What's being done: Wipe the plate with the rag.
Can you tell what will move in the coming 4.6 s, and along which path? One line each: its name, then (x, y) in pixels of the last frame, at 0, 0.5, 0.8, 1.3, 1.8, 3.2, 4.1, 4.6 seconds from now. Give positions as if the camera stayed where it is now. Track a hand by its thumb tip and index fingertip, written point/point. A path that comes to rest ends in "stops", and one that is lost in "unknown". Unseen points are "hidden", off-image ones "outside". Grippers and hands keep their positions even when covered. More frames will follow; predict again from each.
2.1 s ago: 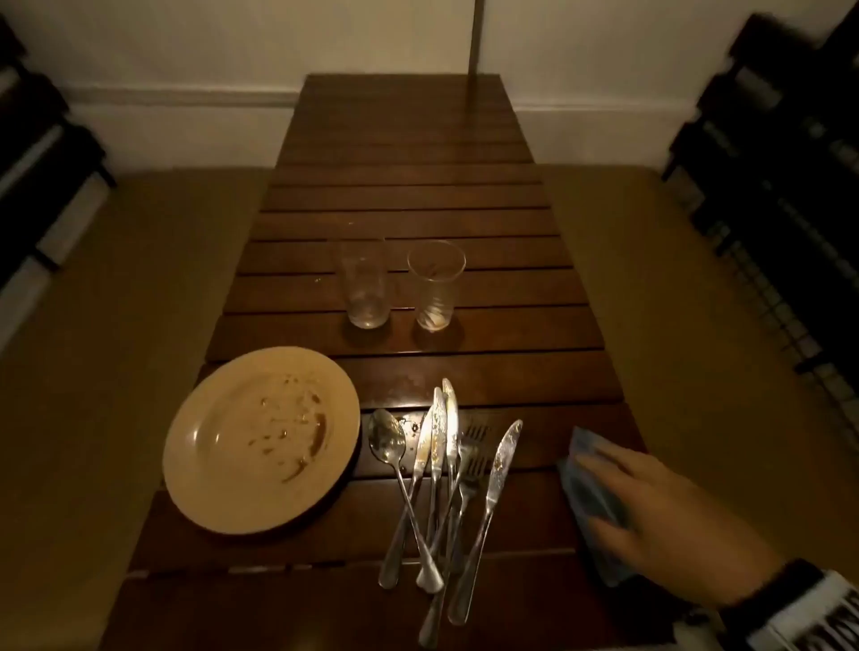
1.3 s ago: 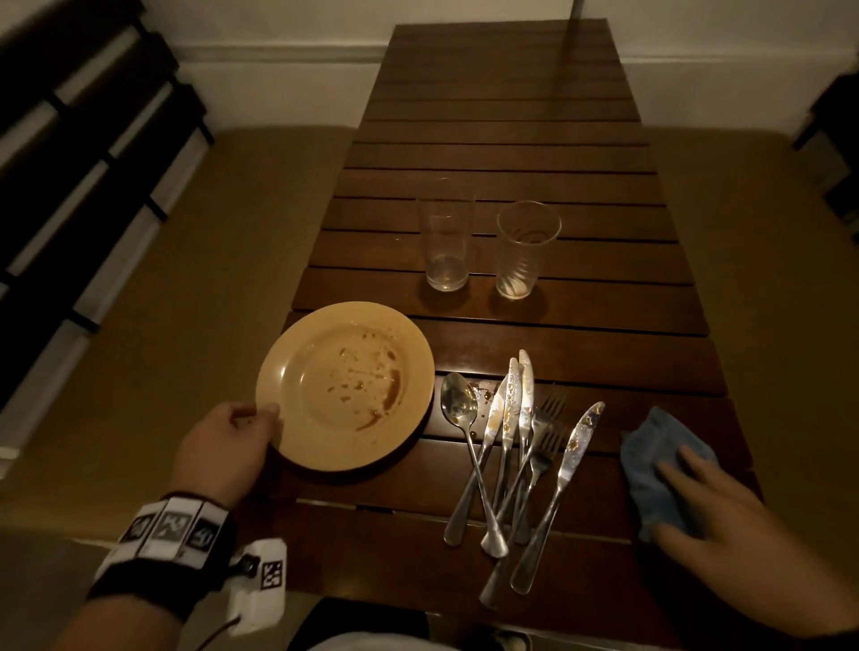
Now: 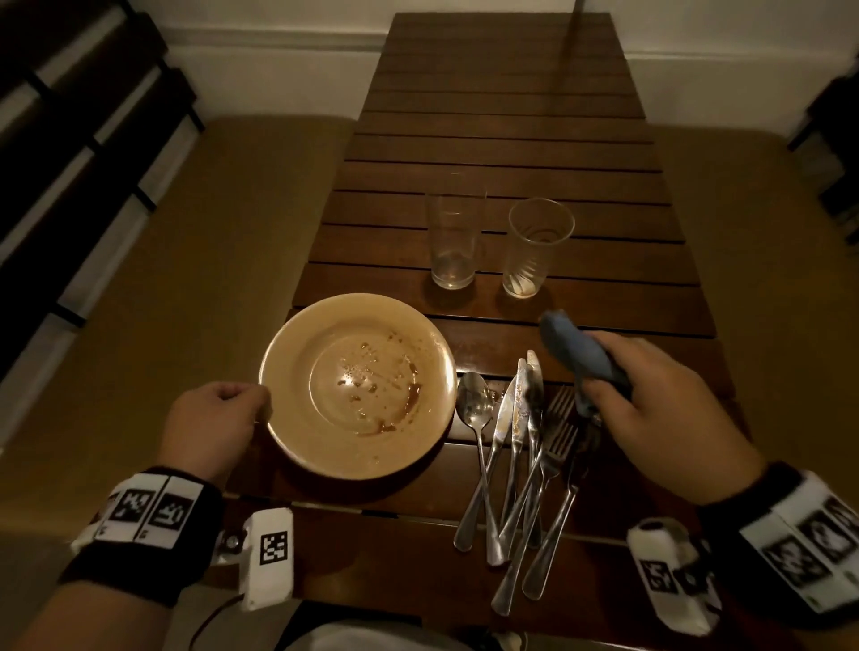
blue rag: (581, 357) (424, 353) (330, 381) (387, 323) (354, 389) (284, 313) (330, 332) (376, 332)
yellow plate: (357, 385) (368, 379) (373, 367) (390, 391) (324, 391) (319, 414) (307, 408) (280, 401)
left hand: (267, 392)/(271, 399) (291, 388)/(300, 392) (294, 382)/(312, 361) (309, 411)/(320, 384) (258, 432)/(268, 399) (241, 444)/(263, 416) (227, 452)/(242, 427) (195, 446)/(211, 407)
right hand: (584, 382)/(567, 345) (434, 376)/(416, 338) (350, 447)/(324, 391) (404, 384)/(378, 322) (374, 434)/(356, 410) (296, 348)/(276, 291) (368, 365)/(332, 323) (389, 347)/(372, 322)

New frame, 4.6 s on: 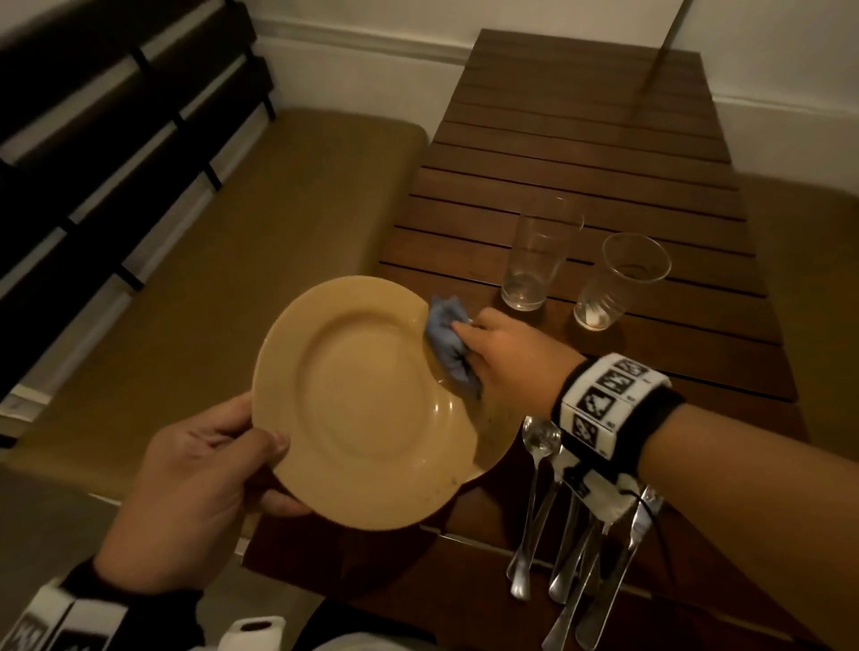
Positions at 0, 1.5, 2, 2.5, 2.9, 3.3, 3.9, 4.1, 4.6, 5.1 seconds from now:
blue rag: (452, 344) (448, 341) (425, 407) (352, 381) (367, 422) (384, 315) (380, 440) (438, 387) (370, 427) (407, 322)
yellow plate: (366, 401) (392, 398) (372, 362) (394, 382) (398, 413) (387, 422) (351, 377) (349, 395) (351, 375) (382, 405)
left hand: (284, 434)/(314, 400) (313, 423)/(338, 390) (298, 403)/(320, 366) (324, 400)/(351, 365) (333, 412)/(364, 385) (319, 420)/(349, 392) (272, 405)/(287, 374) (270, 428)/(292, 391) (291, 414)/(305, 380) (302, 433)/(314, 398)
right hand: (465, 361)/(449, 333) (455, 363)/(448, 347) (435, 426)/(437, 431) (367, 407)/(355, 401) (384, 444)/(352, 422) (401, 351)/(382, 308) (394, 453)/(395, 457) (448, 411)/(442, 401) (383, 433)/(371, 434) (417, 341)/(403, 314)

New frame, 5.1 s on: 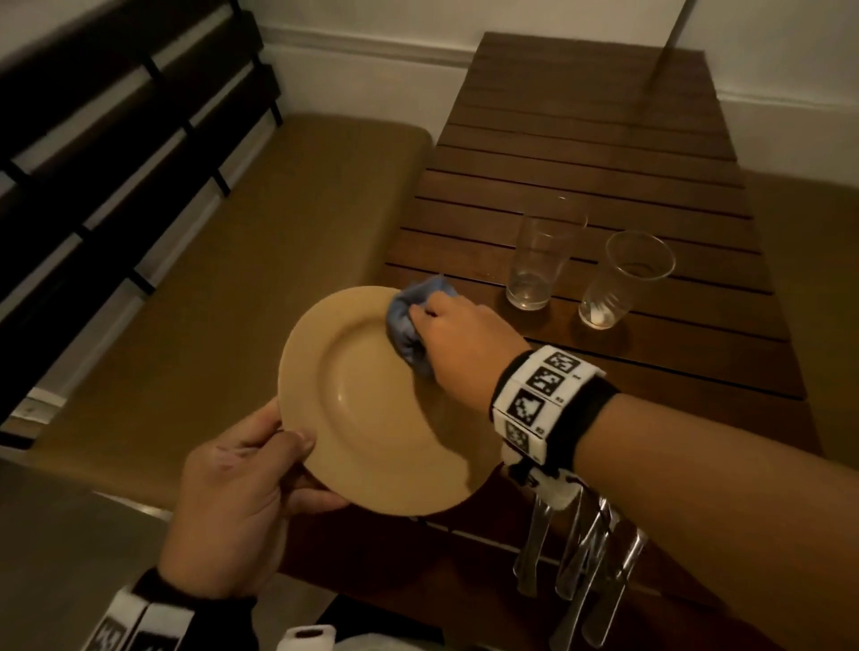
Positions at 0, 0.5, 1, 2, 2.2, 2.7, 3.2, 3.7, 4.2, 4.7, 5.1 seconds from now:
blue rag: (413, 321) (354, 454) (416, 322) (532, 472) (555, 475) (568, 468) (541, 439) (351, 354) (341, 368) (397, 438) (431, 435)
yellow plate: (389, 399) (356, 389) (369, 384) (392, 233) (403, 250) stops
yellow plate: (465, 392) (465, 392) (465, 392) (465, 392) (465, 392) (465, 392) (432, 398) (445, 410) (412, 371) (429, 372) (449, 399)
left hand: (311, 429)/(323, 394) (285, 426)/(305, 395) (300, 437)/(313, 402) (351, 265)/(339, 266) (363, 288)/(362, 290) (359, 323)/(352, 347) (344, 422)/(355, 401) (357, 426)/(369, 411) (334, 389)/(372, 369) (354, 372)/(393, 390) (378, 394)/(399, 365)
right hand: (423, 340)/(409, 313) (370, 454)/(384, 474) (431, 354)/(419, 337) (539, 467)/(526, 471) (557, 471)/(543, 476) (573, 465)/(550, 462) (548, 421)/(527, 428) (375, 368)/(359, 350) (356, 394)/(338, 383) (441, 463)/(406, 448) (463, 483)/(425, 453)

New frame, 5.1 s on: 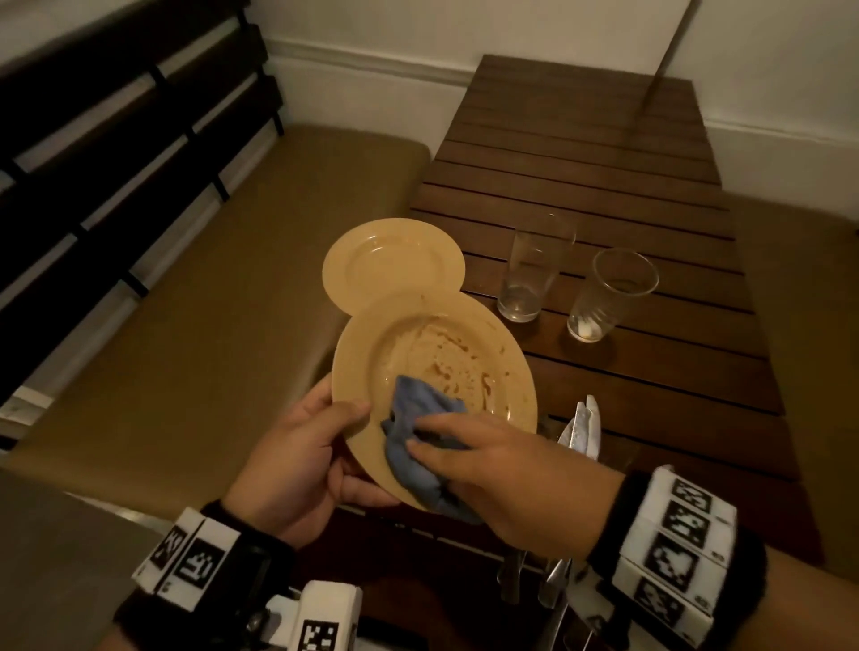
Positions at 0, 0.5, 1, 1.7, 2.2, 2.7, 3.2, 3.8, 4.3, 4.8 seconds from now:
blue rag: (419, 440) (468, 351) (379, 349) (352, 399) (462, 335) (437, 437) (360, 432) (429, 346) (403, 458) (494, 396)
yellow plate: (434, 399) (459, 436) (465, 413) (416, 372) (418, 387) (395, 386) (426, 388) (446, 437) (432, 403) (431, 409)
left hand: (368, 399)/(389, 371) (392, 456)/(405, 398) (400, 440)/(419, 388) (322, 361)/(376, 364) (340, 384)/(370, 368) (317, 381)/(349, 365) (327, 360)/(385, 372) (375, 411)/(408, 402) (360, 406)/(388, 392) (375, 422)/(396, 396)
right hand: (449, 488)/(413, 458) (488, 372)/(475, 348) (393, 378)/(373, 355) (374, 434)/(356, 430) (472, 376)/(447, 356) (460, 493)/(428, 466) (381, 468)/(338, 401) (437, 350)/(434, 325) (411, 447)/(423, 461) (488, 376)/(511, 370)

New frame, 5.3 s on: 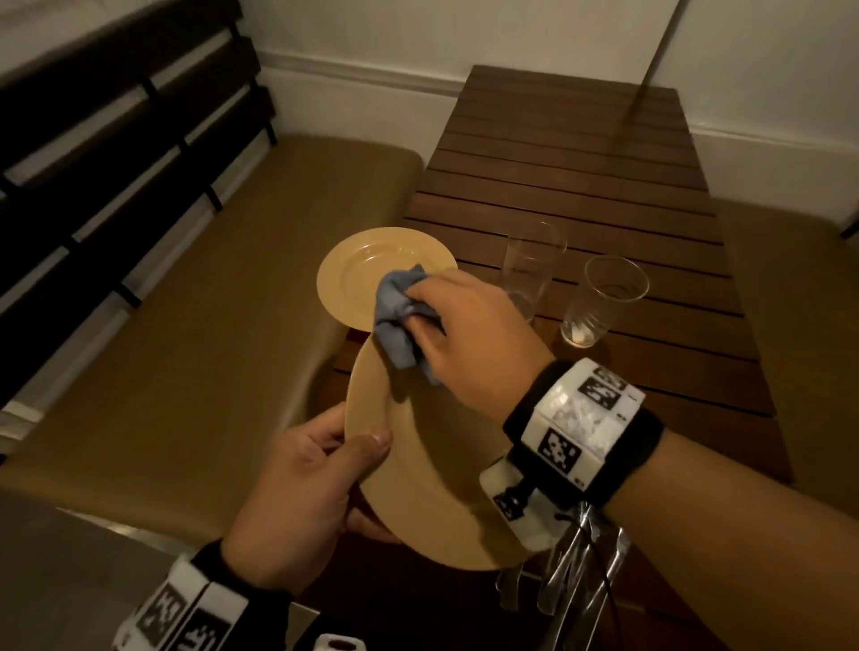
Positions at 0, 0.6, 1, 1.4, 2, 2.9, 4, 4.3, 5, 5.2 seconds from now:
blue rag: (400, 317) (387, 431) (447, 422) (471, 379) (381, 409) (476, 334) (371, 464) (414, 352) (384, 500) (451, 472)
yellow plate: (446, 443) (406, 380) (384, 353) (404, 376) (441, 418) (433, 443) (412, 426) (410, 430) (325, 310) (313, 334)
left hand: (384, 432)/(410, 416) (321, 369)/(352, 362) (310, 361)/(336, 348) (323, 390)/(356, 374) (355, 400)/(392, 401) (339, 431)/(374, 433) (335, 397)/(373, 420) (340, 415)/(376, 419) (227, 354)/(255, 330) (224, 354)/(248, 339)
right hand: (408, 322)/(401, 307) (394, 451)/(393, 451) (462, 449)/(454, 441) (472, 406)/(476, 402) (380, 392)/(388, 407) (486, 325)/(485, 319) (379, 448)/(383, 458) (423, 356)/(420, 350) (404, 525)/(410, 511) (462, 465)/(473, 484)

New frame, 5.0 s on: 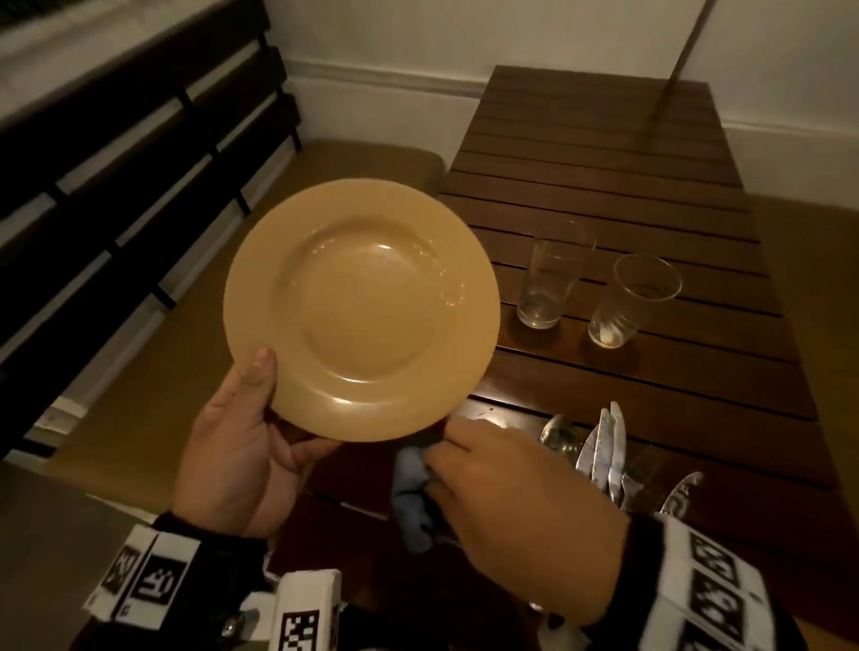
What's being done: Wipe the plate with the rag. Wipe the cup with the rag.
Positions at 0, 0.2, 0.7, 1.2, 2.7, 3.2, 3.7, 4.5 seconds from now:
blue rag: (416, 495) (483, 470) (588, 499) (657, 494) (632, 293) (582, 310) (609, 310) (559, 343)
yellow plate: (361, 309) (346, 335) (410, 272) (415, 281) (462, 332) stops
tall clear glass: (553, 275) (553, 275) (553, 275) (553, 275) (545, 307) (520, 327) (543, 320) (553, 369)
left hand: (268, 351)/(291, 329) (262, 351)/(284, 338) (369, 277)/(360, 282) (378, 306)/(370, 318) (522, 320)/(519, 251) (501, 360)/(471, 285) (514, 314)/(477, 288) (490, 317)/(519, 356)
right hand: (436, 521)/(442, 507) (494, 463)/(505, 482) (597, 504)/(579, 488) (646, 492)/(645, 461) (650, 306)/(633, 272) (604, 321)/(583, 287) (612, 351)/(622, 305) (555, 399)/(537, 359)

